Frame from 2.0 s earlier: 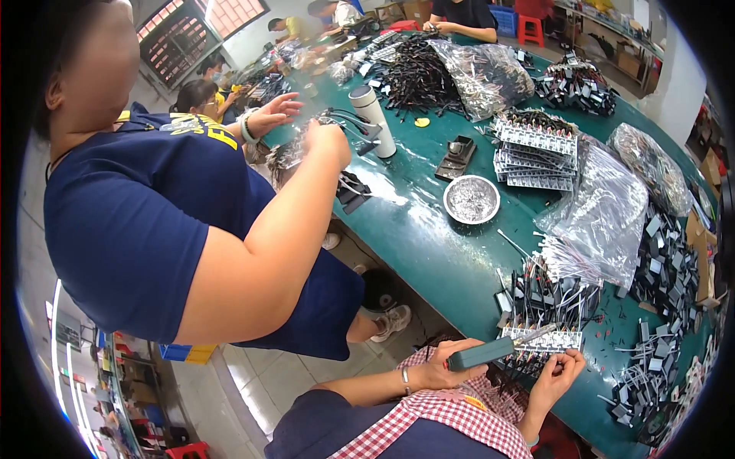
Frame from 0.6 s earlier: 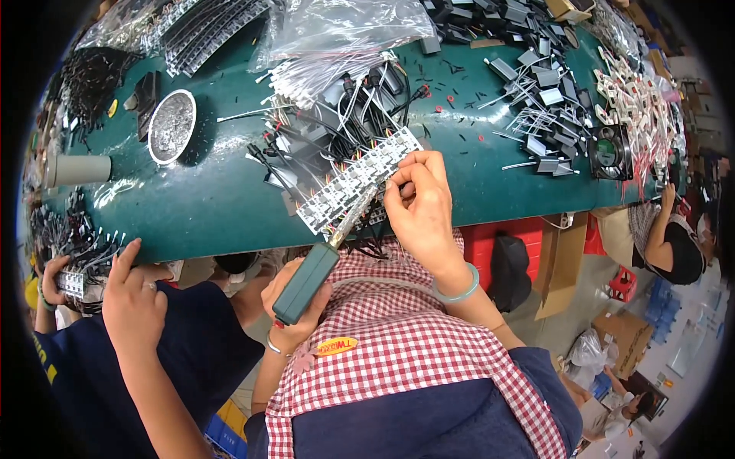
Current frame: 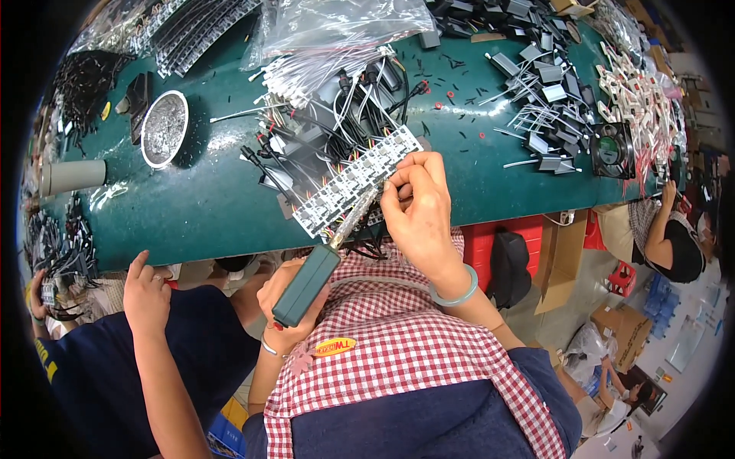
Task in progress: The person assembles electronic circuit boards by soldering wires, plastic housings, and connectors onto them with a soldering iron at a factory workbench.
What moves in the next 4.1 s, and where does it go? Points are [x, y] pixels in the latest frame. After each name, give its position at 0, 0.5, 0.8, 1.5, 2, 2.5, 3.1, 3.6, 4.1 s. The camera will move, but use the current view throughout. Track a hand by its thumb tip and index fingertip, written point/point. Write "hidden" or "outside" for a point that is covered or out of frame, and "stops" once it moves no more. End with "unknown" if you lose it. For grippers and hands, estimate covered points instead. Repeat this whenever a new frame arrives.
green-handled soldering iron: [323, 257] [323, 258] [290, 286] [288, 288] [286, 293] [289, 292] [290, 296] [293, 293] [301, 289]
circuit board strip with wires and housings: [357, 179] [357, 180] [358, 179] [362, 174] [364, 169] [369, 168] [368, 168] [367, 168] [360, 172]
left hand: [332, 287]/[319, 269] [316, 295]/[306, 280] [300, 302]/[292, 284] [305, 309]/[296, 298] [300, 312]/[291, 303] [306, 314]/[297, 304] [305, 319]/[291, 303] [305, 317]/[288, 302] [142, 138]/[141, 140]
right hand: [390, 189]/[397, 185] [391, 189]/[398, 184] [392, 187]/[399, 183] [384, 206]/[388, 199] [351, 224]/[353, 216] [356, 224]/[361, 217] [353, 227]/[360, 222] [354, 224]/[361, 221] [341, 234]/[349, 231]

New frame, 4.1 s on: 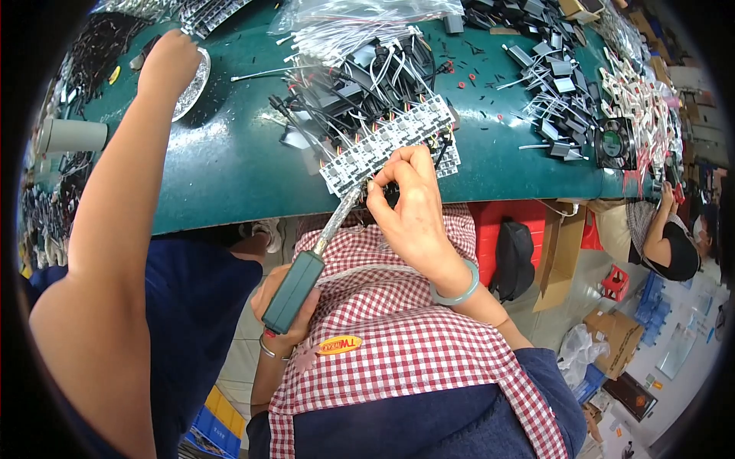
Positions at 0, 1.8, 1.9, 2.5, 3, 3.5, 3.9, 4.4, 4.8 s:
green-handled soldering iron: [309, 263] [285, 272] [285, 273] [284, 278] [292, 251] [342, 242] [319, 254] [294, 263] [284, 279]
circuit board strip with wires and housings: [386, 145] [394, 138] [393, 138] [391, 134] [391, 134] [391, 134] [384, 136] [385, 138] [368, 127]
left hand: [165, 82]/[163, 84] [300, 296]/[289, 284] [299, 297]/[289, 285] [303, 298]/[295, 293] [187, 174]/[186, 168] [255, 178]/[247, 155] [336, 282]/[319, 261] [307, 289]/[307, 280] [306, 300]/[280, 274]
right hand: [373, 194]/[382, 190] [385, 185]/[392, 181] [386, 186]/[392, 181] [402, 199]/[406, 191] [433, 189]/[428, 191] [443, 127]/[464, 104] [432, 122]/[444, 100] [447, 114]/[449, 100] [432, 111]/[425, 99]

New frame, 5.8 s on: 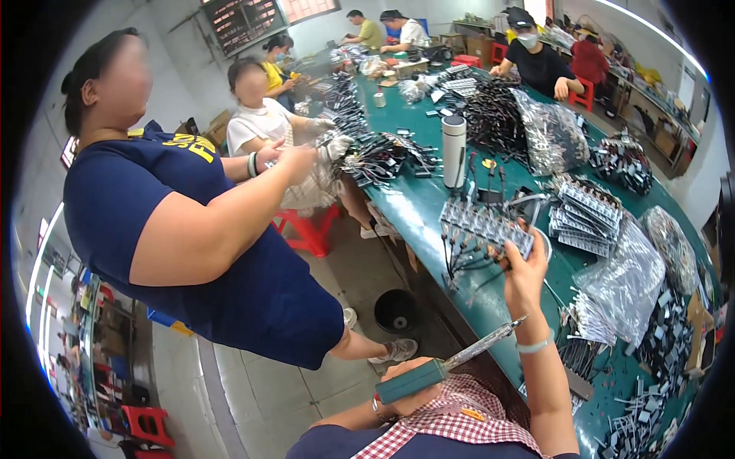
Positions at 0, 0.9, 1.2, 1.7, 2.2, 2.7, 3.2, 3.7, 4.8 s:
green-handled soldering iron: [436, 369] [443, 348] [447, 347] [454, 342] [465, 342] [443, 337] [447, 349] [467, 345] [399, 376]
circuit board strip with wires and housings: [487, 227] [455, 228] [454, 229] [455, 229] [453, 230] [447, 226] stops
circuit board strip with wires: [591, 202] [591, 202] [591, 202] [591, 202] [591, 202] [591, 202] [579, 200] [590, 196] [455, 230]
left hand: [439, 386]/[437, 364] [441, 373]/[439, 349] [445, 369]/[442, 347] [450, 367]/[446, 342] [460, 365]/[457, 342] [449, 360]/[454, 336] [454, 366]/[456, 346] [463, 371]/[464, 352] [413, 387]/[408, 370]
right hand: [508, 243]/[522, 225] [471, 235]/[478, 228] [472, 237]/[479, 229] [472, 238]/[478, 231] [477, 242]/[482, 236] [508, 235]/[505, 224] [595, 209]/[616, 212] [614, 191]/[624, 190] [459, 215]/[456, 196]

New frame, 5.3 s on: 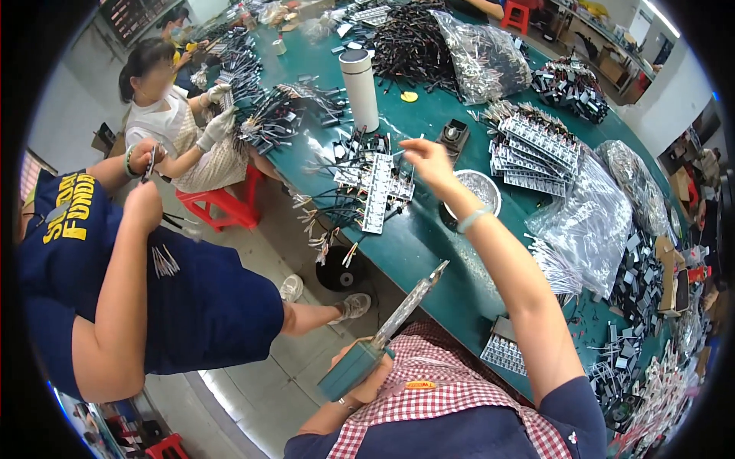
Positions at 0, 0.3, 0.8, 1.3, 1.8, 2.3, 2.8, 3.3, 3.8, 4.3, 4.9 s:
green-handled soldering iron: [370, 351] [409, 324] [445, 315] [435, 304] [468, 303] [476, 298] [468, 289] [445, 243] [438, 258] [463, 295] [455, 290]
left hand: [383, 370]/[382, 363] [413, 352]/[412, 341] [443, 350]/[440, 332] [439, 339]/[436, 319] [465, 339]/[458, 322] [473, 332]/[466, 316] [465, 322]/[455, 304] [443, 282]/[416, 263] [440, 297]/[428, 281] [460, 330]/[454, 312] [462, 324]/[462, 301]
right hand: [403, 157]/[398, 148] [535, 242]/[526, 257] [484, 337]/[477, 353] [601, 271]/[598, 250] [528, 341]/[515, 336] [526, 332]/[518, 322] [518, 327]/[508, 325] [521, 331]/[513, 327] [519, 337]/[511, 332] [507, 338]/[499, 334] [520, 334]/[517, 324]

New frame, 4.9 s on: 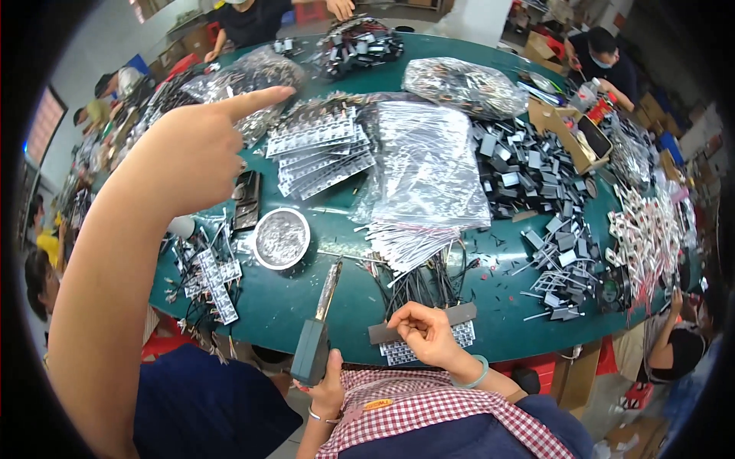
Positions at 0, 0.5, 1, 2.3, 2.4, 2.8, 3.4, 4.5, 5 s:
green-handled soldering iron: [315, 329] [323, 329] [320, 331] [330, 316] [325, 317] [327, 313] [326, 314] [327, 316] [337, 327]
right hand: [407, 329]/[394, 325] [436, 322]/[428, 320] [520, 246]/[516, 242] [411, 323]/[410, 320] [410, 323]/[410, 321] [413, 318]/[410, 316] [419, 314]/[415, 316] [423, 313]/[422, 317] [425, 324]/[421, 326]

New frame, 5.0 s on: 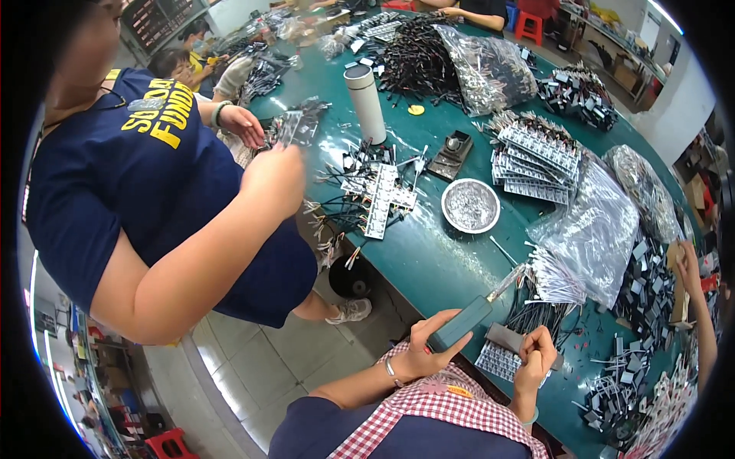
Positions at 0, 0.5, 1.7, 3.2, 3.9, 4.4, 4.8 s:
green-handled soldering iron: [479, 306] [477, 322] [419, 319] [442, 302] [437, 316] [462, 320] [489, 333]
bunch of wired circuit board strips: [539, 149] [539, 149] [543, 154] [535, 137] [519, 144] stops
left hand: [468, 333]/[464, 311] [465, 349]/[463, 326] [426, 338]/[423, 335] [444, 328]/[435, 308] [437, 337]/[432, 322] [458, 347]/[453, 325] [477, 355]/[477, 333]
right hand: [531, 349]/[527, 349] [525, 356]/[522, 354] [564, 158]/[567, 165] [558, 138]/[556, 138] [534, 160]/[537, 146] [612, 262]/[616, 254] [607, 361]/[614, 354]

